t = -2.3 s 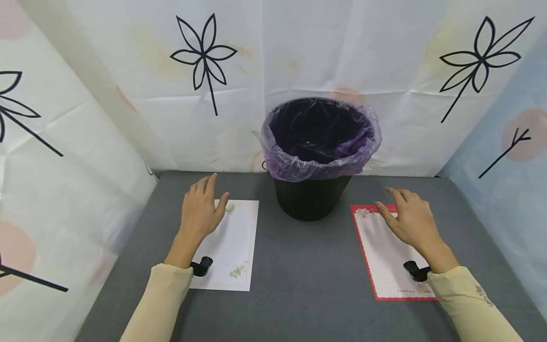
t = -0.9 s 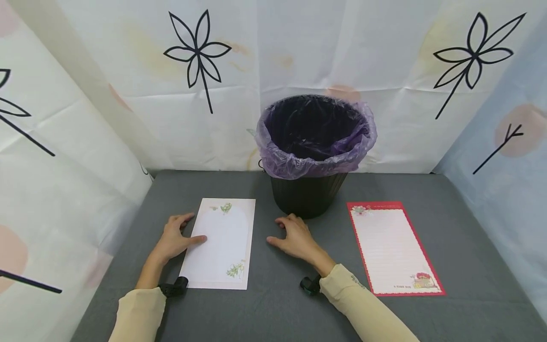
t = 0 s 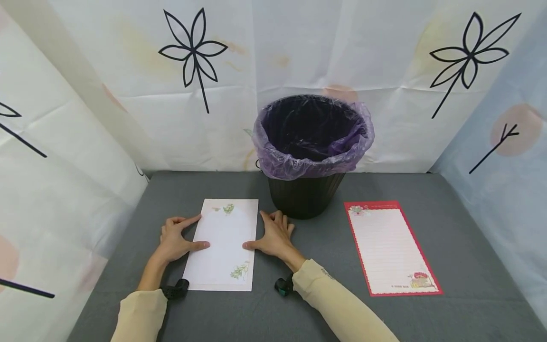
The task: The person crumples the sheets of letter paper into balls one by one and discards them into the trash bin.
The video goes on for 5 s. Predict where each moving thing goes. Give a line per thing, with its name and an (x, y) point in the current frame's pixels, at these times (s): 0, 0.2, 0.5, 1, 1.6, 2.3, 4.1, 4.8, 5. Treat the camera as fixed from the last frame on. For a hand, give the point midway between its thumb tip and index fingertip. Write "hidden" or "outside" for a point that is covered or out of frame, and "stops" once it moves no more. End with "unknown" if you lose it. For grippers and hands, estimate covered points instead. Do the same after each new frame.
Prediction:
white letter paper with green plant print: (224, 243) (226, 243) (227, 241) (228, 241) (228, 239) (265, 216) (315, 197) stops
left hand: (201, 231) (203, 231) (204, 230) (203, 230) (203, 225) (231, 199) (253, 195) (254, 189) (261, 197)
right hand: (250, 228) (250, 228) (249, 226) (249, 218) (255, 220) (317, 202) (359, 183) (335, 188) (336, 187)

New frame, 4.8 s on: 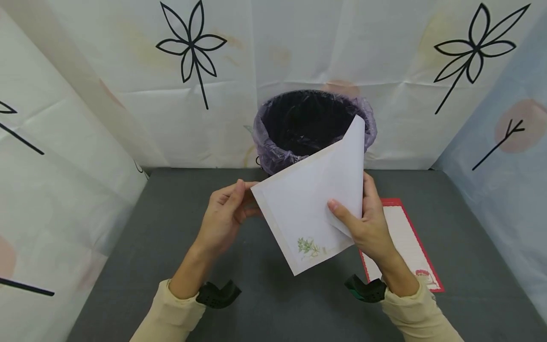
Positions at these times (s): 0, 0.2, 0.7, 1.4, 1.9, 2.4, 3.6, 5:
white letter paper with green plant print: (318, 199) (318, 200) (319, 199) (311, 204) (308, 206) (312, 210) (315, 214) (308, 185)
left hand: (256, 188) (263, 197) (303, 207) (302, 210) (299, 212) (300, 212) (305, 209) (302, 199)
right hand: (338, 187) (339, 185) (333, 185) (332, 181) (322, 199) (328, 201) (320, 198) (318, 194)

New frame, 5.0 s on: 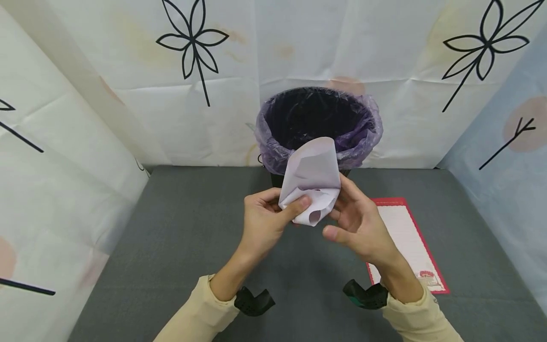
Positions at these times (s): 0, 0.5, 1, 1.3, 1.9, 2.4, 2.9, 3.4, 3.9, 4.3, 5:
white letter paper with green plant print: (312, 185) (312, 182) (313, 182) (321, 179) (324, 185) (321, 182) (321, 176) (316, 177) (318, 175) (322, 178) (328, 170)
left hand: (306, 199) (305, 196) (307, 197) (308, 197) (308, 198) (305, 193) (305, 189) (304, 188) (303, 185) (300, 186) (297, 181)
right hand: (322, 195) (318, 193) (316, 193) (322, 189) (320, 191) (328, 191) (326, 188) (327, 198) (332, 200) (327, 198) (329, 195)

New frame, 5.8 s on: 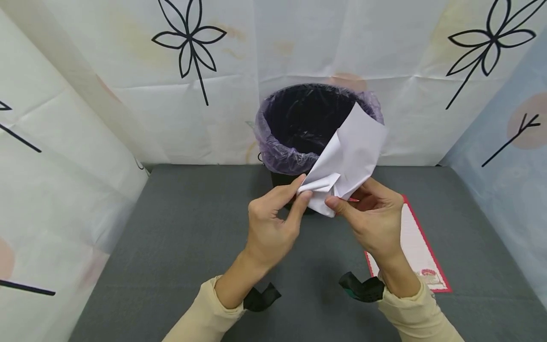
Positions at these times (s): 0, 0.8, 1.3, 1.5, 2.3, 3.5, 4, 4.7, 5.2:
white letter paper with green plant print: (342, 166) (326, 190) (320, 189) (318, 192) (328, 186) (321, 189) (320, 188) (323, 193) (318, 203)
left hand: (308, 188) (311, 199) (305, 195) (304, 194) (312, 201) (311, 190) (315, 201) (314, 210) (315, 196)
right hand: (331, 190) (321, 208) (322, 205) (324, 208) (330, 200) (327, 206) (326, 203) (328, 203) (323, 213)

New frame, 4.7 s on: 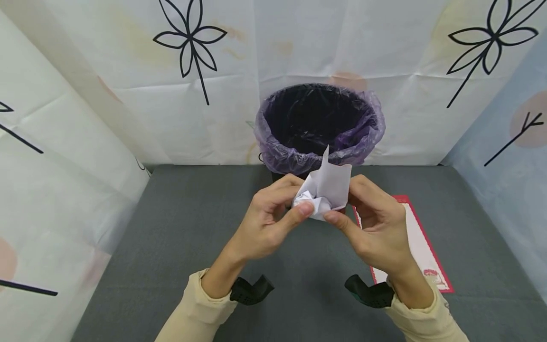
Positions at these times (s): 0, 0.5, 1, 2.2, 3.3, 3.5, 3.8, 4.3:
white letter paper with green plant print: (323, 191) (318, 201) (320, 207) (324, 212) (332, 211) (325, 200) (321, 201) (323, 208)
left hand: (314, 208) (314, 195) (312, 194) (315, 211) (313, 202) (311, 192) (312, 192) (315, 201)
right hand: (328, 201) (323, 211) (324, 210) (327, 215) (337, 222) (335, 210) (325, 216) (329, 201)

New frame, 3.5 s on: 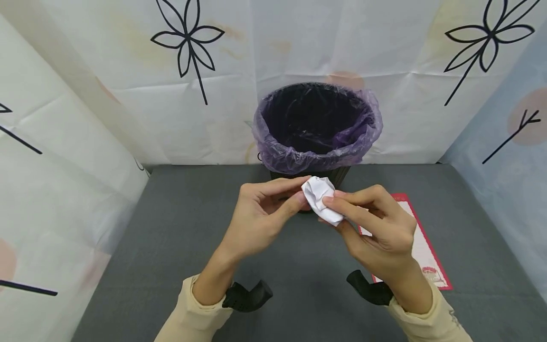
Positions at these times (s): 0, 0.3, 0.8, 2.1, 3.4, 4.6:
left hand: (309, 191) (310, 190) (313, 199) (324, 211) (314, 200) (309, 197)
right hand: (332, 208) (322, 214) (327, 199) (331, 196) (323, 198) (334, 199)

